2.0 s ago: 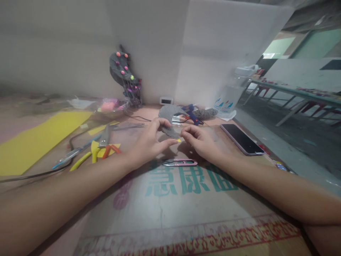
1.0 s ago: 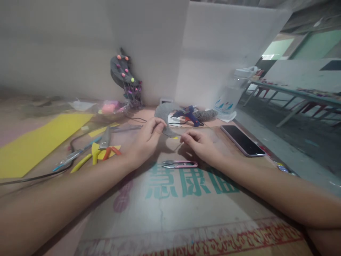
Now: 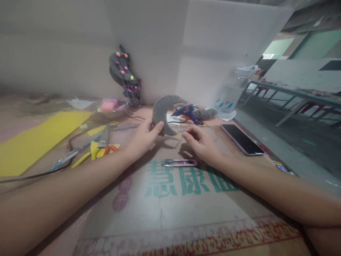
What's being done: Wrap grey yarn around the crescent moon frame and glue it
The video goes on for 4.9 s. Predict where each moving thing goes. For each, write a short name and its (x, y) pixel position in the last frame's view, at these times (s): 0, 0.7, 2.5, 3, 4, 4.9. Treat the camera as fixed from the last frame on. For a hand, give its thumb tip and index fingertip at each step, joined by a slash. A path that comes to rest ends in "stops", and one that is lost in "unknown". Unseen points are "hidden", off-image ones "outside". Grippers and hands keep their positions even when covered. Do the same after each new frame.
grey yarn-wrapped crescent moon: (160, 111) (164, 121) hidden (164, 118) (151, 110) (150, 113)
pink thread snips: (180, 163) (180, 163) (172, 167) (186, 139) stops
right hand: (182, 134)/(184, 138) (177, 137)/(178, 141) (172, 171)/(172, 166) (185, 143)/(177, 134) (174, 149)/(161, 153) (185, 141)/(182, 137)

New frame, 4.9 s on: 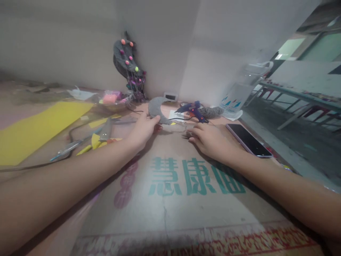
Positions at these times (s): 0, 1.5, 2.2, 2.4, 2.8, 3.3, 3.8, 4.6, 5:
grey yarn-wrapped crescent moon: (155, 107) (158, 110) (159, 111) (159, 111) (159, 110) (159, 109) (159, 108) (161, 108) (166, 111)
pink thread snips: (191, 135) (204, 135) (204, 135) (204, 135) (204, 135) (194, 134) (194, 132) (203, 136) (196, 132)
right hand: (190, 139)/(186, 135) (228, 160)/(206, 145) (224, 213)/(204, 173) (250, 253)/(194, 203) unknown

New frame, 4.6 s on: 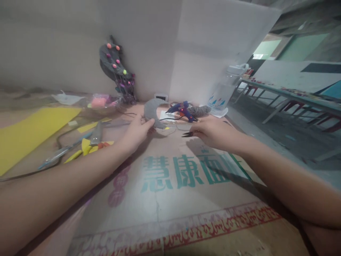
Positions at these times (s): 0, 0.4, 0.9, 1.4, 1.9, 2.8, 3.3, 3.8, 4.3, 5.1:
grey yarn-wrapped crescent moon: (150, 110) (156, 111) (160, 114) stops
pink thread snips: (192, 134) (185, 130) (180, 137) (179, 137) (179, 138) (179, 139) (180, 139) (179, 137) (177, 139) (180, 137)
left hand: (156, 120)/(154, 118) (160, 122)/(157, 119) (163, 125)/(161, 124) stops
right hand: (194, 132)/(191, 135) (182, 134)/(176, 125) (182, 140)/(173, 134) (182, 141)/(174, 136) (181, 141)/(175, 137) (180, 142)/(175, 137) (180, 141)/(175, 137) (181, 140)/(175, 136) (180, 142)/(174, 137) (182, 140)/(174, 136)

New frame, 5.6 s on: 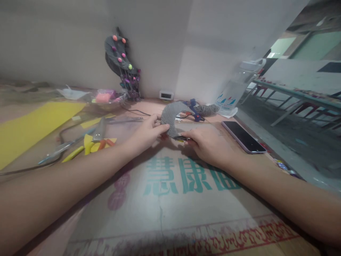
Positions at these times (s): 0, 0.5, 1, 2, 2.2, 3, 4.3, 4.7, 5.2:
grey yarn-wrapped crescent moon: (169, 114) (177, 118) (186, 120) (185, 122) (185, 121) (184, 120) (175, 113) stops
pink thread snips: (185, 139) (195, 134) (196, 138) (196, 140) (196, 140) (197, 139) (188, 141) stops
left hand: (171, 126)/(170, 122) (177, 133)/(176, 128) (180, 141)/(174, 152) (180, 142)/(176, 147) (180, 142)/(175, 148) (179, 144)/(175, 149) (175, 130)/(172, 140) stops
right hand: (188, 140)/(181, 138) (183, 137)/(183, 139) (184, 138)/(195, 146) (182, 140)/(195, 147) (183, 139)/(193, 147) (184, 138)/(193, 146) (191, 141)/(184, 137) stops

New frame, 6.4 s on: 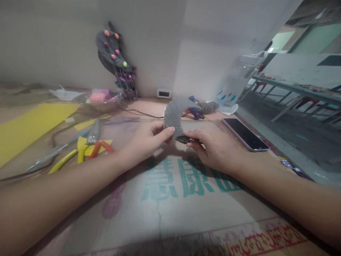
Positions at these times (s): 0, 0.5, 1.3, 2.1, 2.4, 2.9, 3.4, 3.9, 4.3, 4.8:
grey yarn-wrapped crescent moon: (173, 112) (174, 113) (175, 114) (175, 114) (175, 114) (175, 115) (175, 115) (175, 115) (178, 114) (183, 116)
pink thread snips: (188, 140) (188, 141) (187, 140) (188, 141) (187, 142) (188, 142) (187, 142) (189, 146) (197, 134) (197, 140)
left hand: (176, 129)/(170, 141) (176, 130)/(170, 142) (177, 131)/(171, 142) (177, 131)/(171, 141) (177, 131)/(171, 142) (177, 131)/(171, 142) (178, 131)/(171, 142) (177, 131)/(170, 143) (178, 133)/(172, 144) (178, 142)/(173, 149)
right hand: (189, 141)/(184, 138) (190, 141)/(185, 139) (189, 142)/(185, 141) (189, 142)/(184, 139) (190, 142)/(185, 140) (190, 142)/(185, 139) (188, 143)/(185, 141) (190, 148)/(183, 145) (187, 137)/(186, 135) (185, 140)/(190, 146)

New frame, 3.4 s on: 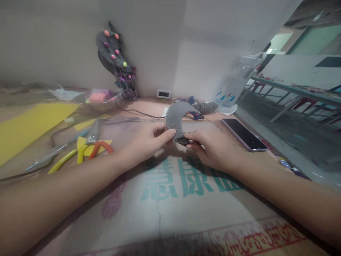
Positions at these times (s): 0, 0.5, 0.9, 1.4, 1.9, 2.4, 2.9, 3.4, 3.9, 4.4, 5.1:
grey yarn-wrapped crescent moon: (175, 115) (175, 116) (178, 114) (182, 116) (184, 115) (183, 116) (181, 118) (180, 118) (173, 119) stops
pink thread snips: (187, 142) (188, 146) (197, 134) (197, 140) (199, 139) (197, 140) (196, 141) (197, 139) (195, 137) (184, 142) (184, 142)
left hand: (177, 131)/(170, 142) (177, 131)/(170, 143) (178, 133)/(172, 144) (177, 142)/(173, 150) (171, 130)/(169, 140) (178, 132)/(172, 141) (172, 128)/(171, 142) (175, 131)/(172, 143) (174, 127)/(166, 141) (174, 128)/(167, 144) (174, 128)/(166, 144)
right hand: (188, 143)/(184, 141) (189, 148)/(183, 145) (187, 137)/(186, 135) (185, 140)/(190, 146) (187, 138)/(190, 144) (187, 141)/(188, 145) (187, 143)/(187, 147) (188, 141)/(189, 147) (189, 139)/(186, 136) (186, 144)/(179, 141) (187, 142)/(184, 140)

